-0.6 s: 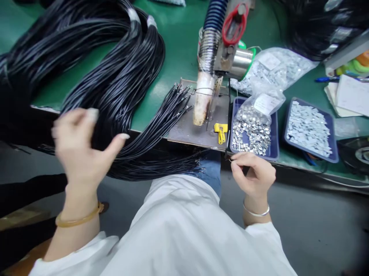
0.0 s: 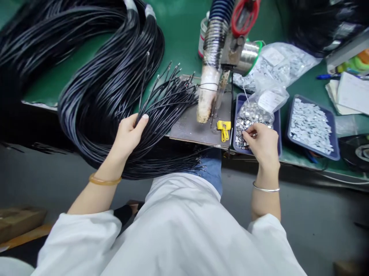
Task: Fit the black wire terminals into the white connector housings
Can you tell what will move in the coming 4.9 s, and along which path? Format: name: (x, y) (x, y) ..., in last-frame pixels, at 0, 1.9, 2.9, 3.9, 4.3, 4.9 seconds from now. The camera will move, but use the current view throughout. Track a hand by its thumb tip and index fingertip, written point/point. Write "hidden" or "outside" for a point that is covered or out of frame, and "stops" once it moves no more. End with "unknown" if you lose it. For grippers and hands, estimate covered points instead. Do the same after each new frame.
black wire: (140, 103) (216, 189) (201, 146) (201, 148) (209, 148) (203, 144)
thin silver solder wire: (246, 95) hidden (226, 110) (223, 114) stops
left hand: (146, 116)/(139, 128) (217, 201)/(222, 202) (216, 148)/(213, 148) (216, 148)/(212, 151) (211, 149)/(214, 150) (213, 146)/(212, 143)
right hand: (245, 134)/(247, 136) (247, 133)/(248, 136) (217, 146)/(215, 146) (216, 146)/(214, 143) (217, 148)/(212, 147) (221, 144)/(220, 147)

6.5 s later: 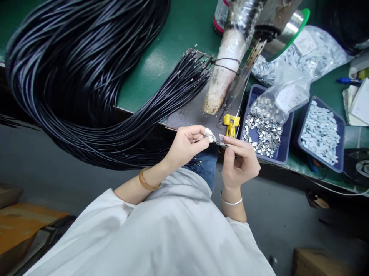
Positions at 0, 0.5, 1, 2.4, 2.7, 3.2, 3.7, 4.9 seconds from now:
black wire: (199, 139) (199, 136) (201, 135) (203, 126) stops
small metal connector: (220, 143) (219, 137) (220, 141) (219, 127) (218, 127) (219, 127) (219, 130) (217, 126)
left hand: (219, 140)/(212, 141) (218, 138)/(214, 140) (217, 136)/(216, 137) (218, 129)/(217, 128) (216, 128)/(218, 128) (218, 127)/(217, 129) (219, 129)/(216, 130) (216, 127)/(215, 130)
right hand: (225, 149)/(224, 147) (220, 145)/(220, 146) (223, 145)/(223, 144) (221, 133)/(223, 133) (220, 133)/(221, 133) (220, 133)/(222, 133) (220, 137)/(222, 137) (219, 132)/(219, 131)

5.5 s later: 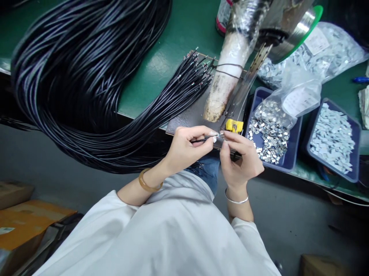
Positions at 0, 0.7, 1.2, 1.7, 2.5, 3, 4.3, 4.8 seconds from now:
black wire: (201, 140) (200, 151) (202, 141) (205, 136) (203, 146) (163, 179) (126, 62) (208, 147)
small metal connector: (220, 136) (219, 149) (220, 135) (221, 132) (222, 147) hidden hidden hidden
thin silver solder wire: hidden hidden hidden hidden hidden hidden (267, 87) (254, 118)
left hand: (214, 140)/(219, 140) (214, 151)/(216, 153) (216, 140)/(217, 143) (217, 135)/(220, 137) (215, 146)/(215, 151) (179, 122)/(170, 99) (150, 98)/(146, 101) (229, 153)/(224, 156)
right hand: (222, 143)/(224, 143) (223, 151)/(224, 152) (221, 141)/(222, 140) (222, 136)/(222, 136) (243, 145)/(247, 145) (236, 166)/(236, 163) (263, 137)/(264, 140) (251, 151)/(252, 154)

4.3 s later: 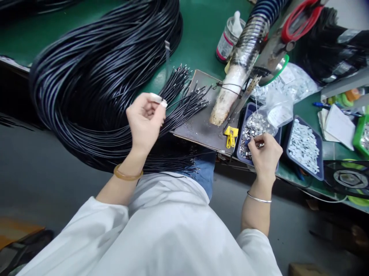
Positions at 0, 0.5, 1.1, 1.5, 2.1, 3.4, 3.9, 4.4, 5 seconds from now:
black wire: (167, 77) (212, 148) (208, 149) (216, 151) (210, 153) (207, 136) (206, 136) (206, 137) (205, 141)
small metal connector: hidden (243, 146) (227, 147) (222, 148) (226, 150) (223, 134) (221, 135) (221, 136) (222, 141)
thin silver solder wire: (256, 103) (249, 124) hidden hidden hidden hidden hidden hidden hidden
left hand: (168, 103)/(165, 105) (230, 152)/(225, 155) (223, 150)/(225, 151) (219, 148)/(219, 149) (224, 153)/(222, 156) (223, 137)/(221, 139) (222, 137)/(221, 139) (222, 138)/(221, 140) (222, 142)/(218, 143)
right hand: (253, 142)/(255, 144) (248, 149)/(248, 152) (228, 151)/(226, 148) (227, 150)/(222, 147) (226, 149)/(224, 155) (223, 141)/(225, 141) (222, 140)/(224, 141) (222, 143)/(225, 143) (226, 141)/(227, 140)

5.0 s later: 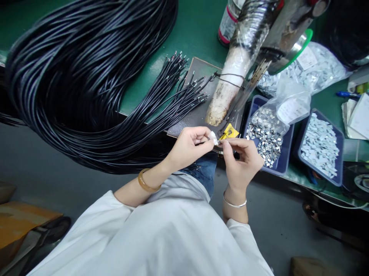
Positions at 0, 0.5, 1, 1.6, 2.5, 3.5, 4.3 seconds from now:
black wire: (201, 142) (203, 149) (203, 143) (203, 140) (202, 140) (203, 137) (198, 169)
small metal connector: (219, 143) (220, 149) (222, 141) (221, 136) (220, 140) (221, 136) (209, 170)
left hand: (219, 144)/(215, 145) (220, 154)/(213, 154) (220, 144)/(215, 148) (221, 139)/(217, 141) (216, 142)/(216, 146) (217, 138)/(218, 142) (202, 172)/(198, 178)
right hand: (225, 143)/(226, 143) (222, 151)/(221, 154) (224, 147)/(227, 146) (223, 143)/(224, 144) (221, 145)/(222, 143) (222, 141)/(222, 140) (276, 168)/(301, 165)

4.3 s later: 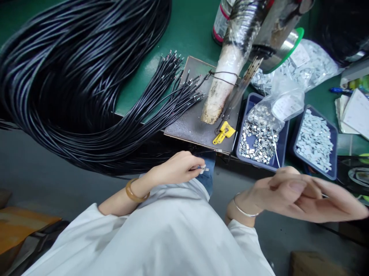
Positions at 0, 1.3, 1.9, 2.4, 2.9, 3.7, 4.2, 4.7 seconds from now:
black wire: hidden (125, 82) (145, 110) hidden hidden (200, 151) (209, 152) (213, 150)
small metal connector: hidden hidden (209, 146) (255, 141) (271, 146) (217, 146) (221, 151) (221, 151)
thin silver solder wire: (276, 150) (259, 97) (261, 104) (263, 114) hidden hidden hidden (257, 114)
left hand: (200, 170)/(196, 177) (140, 112)/(135, 105) (148, 120)/(150, 106) unknown
right hand: (271, 164)/(294, 159) (258, 138)/(258, 141) (213, 152)/(213, 157) (258, 149)/(255, 150) (285, 150)/(281, 152) (219, 148)/(216, 148) (222, 153)/(219, 152) (223, 158)/(226, 160)

